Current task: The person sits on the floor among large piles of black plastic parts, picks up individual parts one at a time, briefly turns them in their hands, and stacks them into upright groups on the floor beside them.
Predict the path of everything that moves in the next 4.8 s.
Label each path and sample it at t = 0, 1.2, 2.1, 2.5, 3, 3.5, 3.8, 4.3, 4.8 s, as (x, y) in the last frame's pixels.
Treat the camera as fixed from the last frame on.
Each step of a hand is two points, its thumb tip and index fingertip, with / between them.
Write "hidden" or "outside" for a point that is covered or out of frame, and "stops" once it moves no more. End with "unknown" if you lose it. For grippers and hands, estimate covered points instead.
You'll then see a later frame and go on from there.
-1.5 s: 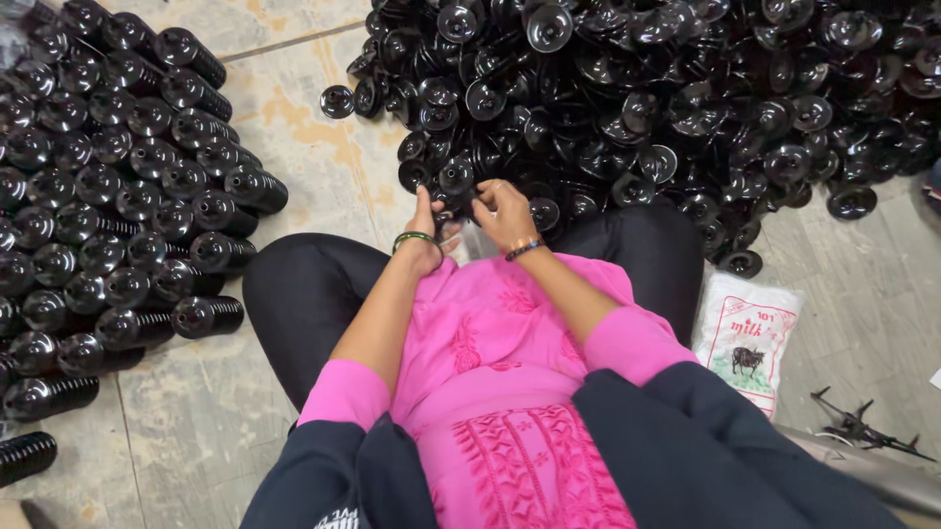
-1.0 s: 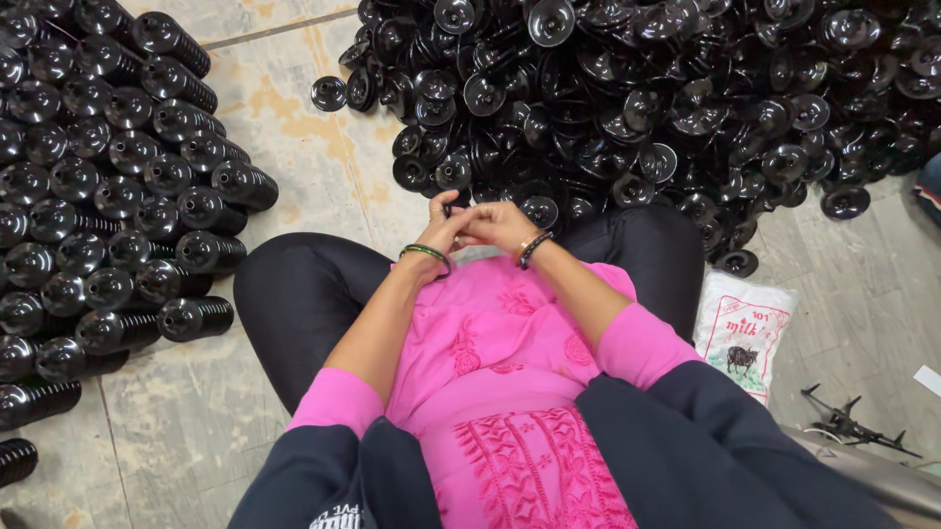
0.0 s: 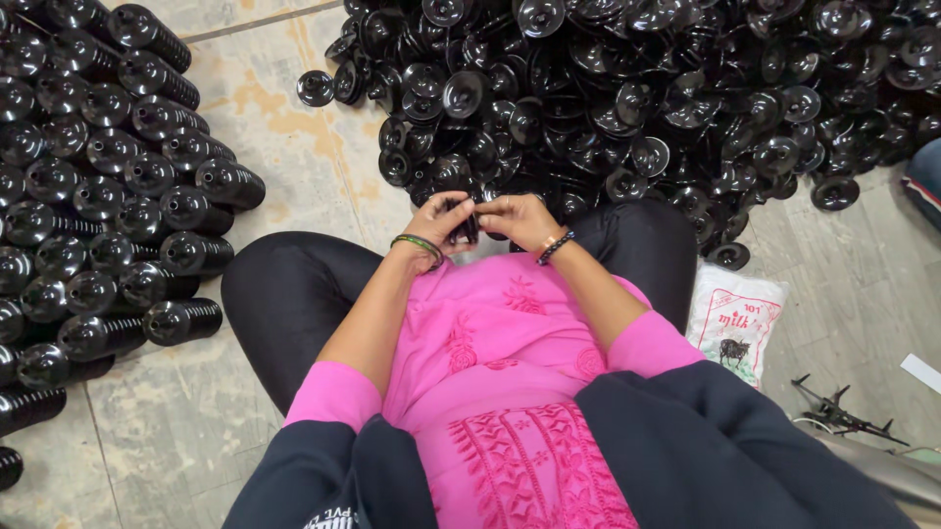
stack of black plastic discs: (460, 223) (438, 212) (432, 211) (440, 209) (444, 209) (423, 197) (429, 203) (439, 209) (446, 202)
left hand: (467, 204)/(463, 198) (442, 181)/(435, 185) (439, 186)/(424, 185) (449, 188)/(435, 184) (446, 185)/(441, 182) (435, 183)/(413, 180) (441, 186)/(423, 180) (449, 189)/(446, 191) (463, 209)/(446, 184)
right hand: (486, 220)/(477, 210) (508, 156)/(510, 144) (514, 204)/(512, 185) (515, 212)/(517, 194) (472, 215)/(466, 194) (480, 229)/(474, 211) (494, 204)/(494, 198) (476, 195)/(462, 177) (483, 195)/(476, 192)

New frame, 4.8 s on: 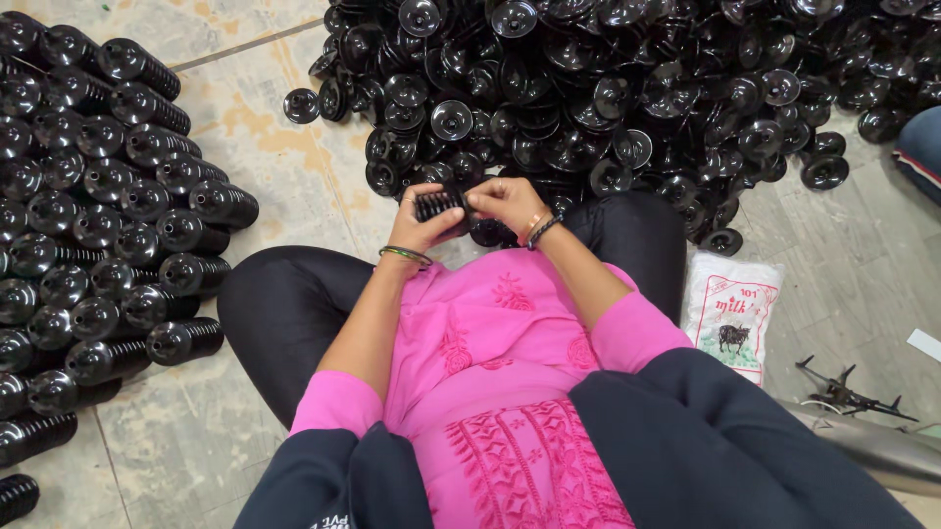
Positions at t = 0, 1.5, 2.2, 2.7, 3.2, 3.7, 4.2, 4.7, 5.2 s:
stack of black plastic discs: (438, 207) (429, 212) (398, 197) (431, 206) (401, 203) (304, 189) (284, 194) (273, 190) (273, 190)
left hand: (455, 213)/(437, 190) (434, 198)/(421, 192) (398, 178)/(381, 177) (440, 200)/(422, 186) (383, 165)/(388, 168) (331, 173)/(328, 173) (293, 151)/(252, 149) (435, 197)/(462, 204) (433, 204)/(442, 207)
right hand: (474, 198)/(468, 196) (477, 208)/(461, 186) (438, 247)/(424, 246) (469, 186)/(466, 184) (409, 184)/(408, 170) (407, 252)/(388, 221) (457, 190)/(459, 184) (458, 210)/(454, 206) (448, 226)/(442, 220)

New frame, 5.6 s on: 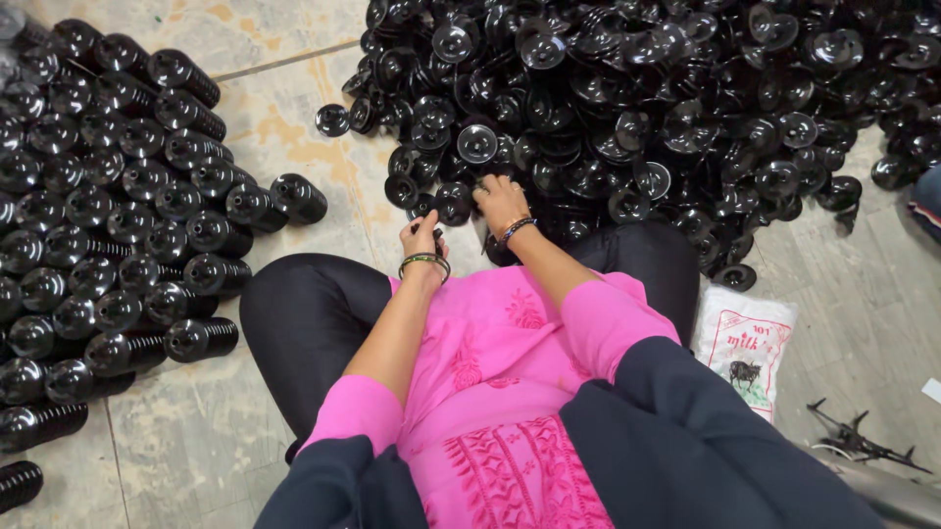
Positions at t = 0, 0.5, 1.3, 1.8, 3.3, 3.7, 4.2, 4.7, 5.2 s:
stack of black plastic discs: (429, 235) (463, 240) (462, 237) (463, 242) (443, 228) (452, 224) (463, 223) stops
glossy black plastic disc: (476, 144) (476, 144) (476, 144) (476, 144) (471, 150) (496, 194) hidden hidden hidden
left hand: (433, 203)/(422, 213) (465, 211)/(460, 214) (453, 205)/(459, 206) (454, 206)/(464, 208) (410, 190)/(439, 202) (417, 189)/(450, 199) (443, 193)/(450, 201) (455, 200)/(451, 205) (464, 210)/(456, 207)
right hand: (477, 203)/(471, 193) (467, 213)/(463, 215) (460, 225)/(459, 212) (468, 233)/(460, 221) (474, 146)/(487, 163) (490, 181)/(512, 162) (478, 233)/(476, 202) (479, 226)/(485, 205) (497, 226)/(493, 214)

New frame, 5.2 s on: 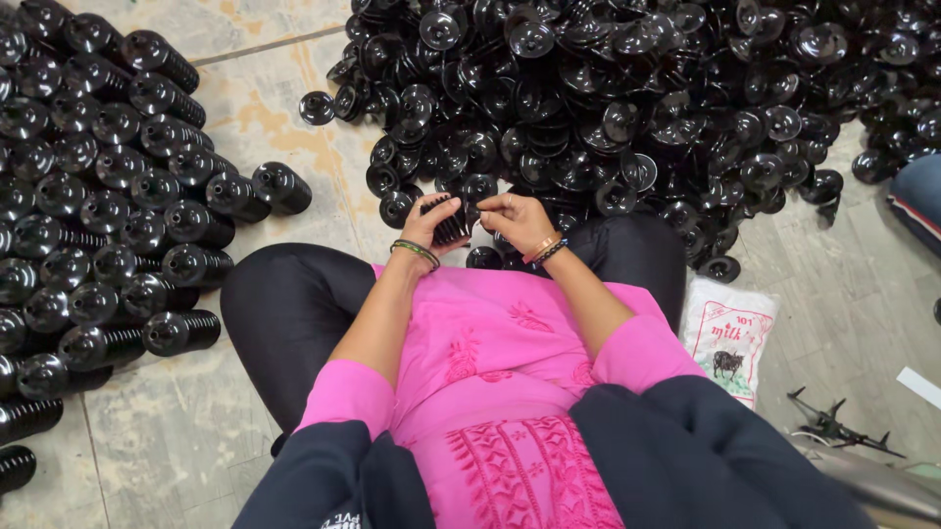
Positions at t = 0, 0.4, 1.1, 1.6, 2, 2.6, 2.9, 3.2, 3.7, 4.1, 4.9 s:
left hand: (453, 202)/(444, 198) (465, 215)/(454, 201) (451, 203)/(435, 201) (464, 214)/(442, 199) (473, 219)/(450, 195) (452, 203)/(424, 200) (453, 202)/(427, 199) (455, 200)/(432, 198) (473, 215)/(454, 203) (456, 204)/(432, 196) (440, 187)/(445, 184)
right hand: (486, 217)/(481, 206) (484, 216)/(480, 218) (475, 191)/(472, 184) (477, 204)/(474, 201) (481, 204)/(479, 207) (518, 173)/(537, 152) (519, 171)/(531, 148) (517, 176)/(516, 162) (489, 212)/(486, 207) (516, 166)/(524, 137) (487, 203)/(480, 193)

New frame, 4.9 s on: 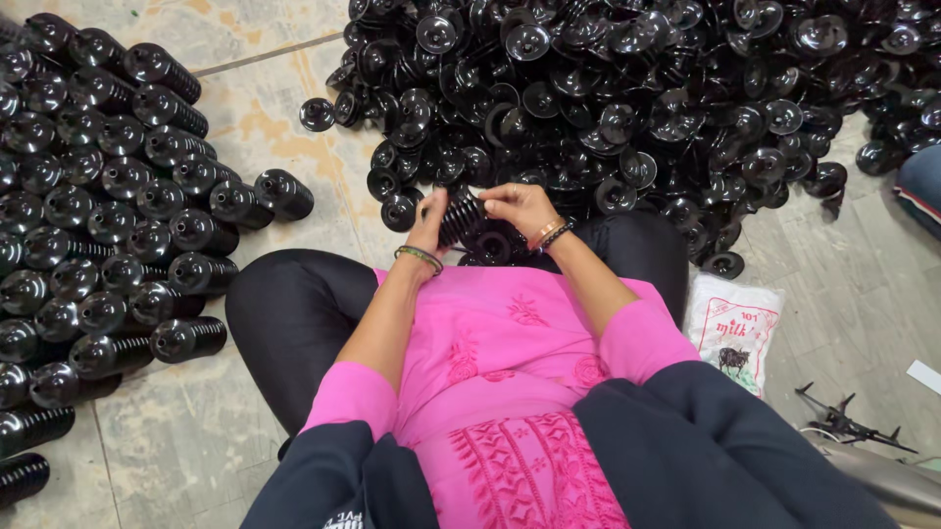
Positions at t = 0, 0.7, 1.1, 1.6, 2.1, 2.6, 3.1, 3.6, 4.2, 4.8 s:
stack of black plastic discs: (459, 216) (407, 258) (400, 258) (256, 208) (265, 208) stops
stack of black plastic discs: hidden hidden hidden hidden hidden hidden (413, 193) (371, 203) (407, 207) (399, 209)
left hand: (441, 189)/(446, 187) (410, 216)/(403, 221) (413, 260)/(412, 237) (281, 208)/(267, 192) (413, 231)/(396, 215) (419, 210)/(408, 202) (428, 194)/(414, 192) (384, 173)/(373, 188) (425, 187)/(416, 191) (369, 172)/(387, 182)
right hand: (488, 204)/(481, 194) (415, 264)/(407, 250) (461, 217)/(459, 197) (434, 225)/(430, 220) (430, 222)/(418, 217) (453, 210)/(448, 205) (440, 211)/(434, 199) (404, 190)/(400, 181) (425, 213)/(420, 208) (430, 152)/(431, 140)

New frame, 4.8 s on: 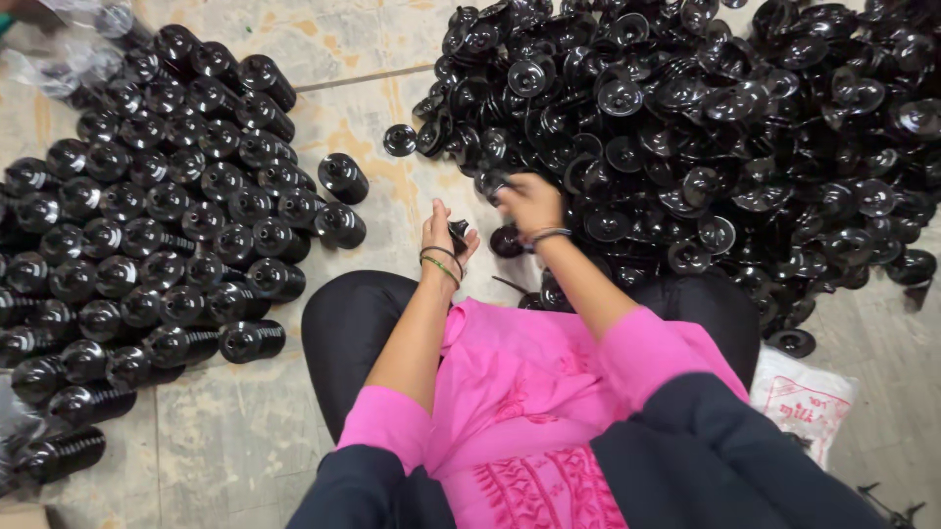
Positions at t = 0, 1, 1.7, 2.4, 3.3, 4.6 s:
stack of black plastic discs: (457, 235) (449, 229) (486, 245) (469, 241) (474, 237) (494, 245)
left hand: (435, 197)/(449, 207) (453, 191)/(448, 203) (499, 222)/(489, 223) (485, 217)/(471, 220) (494, 224)/(472, 217) (514, 250)/(500, 227)
right hand: (497, 185)/(500, 174) (495, 262)/(482, 231) (508, 234)/(506, 229) (518, 225)/(524, 217) (587, 227)/(597, 189) (523, 245)/(516, 243)

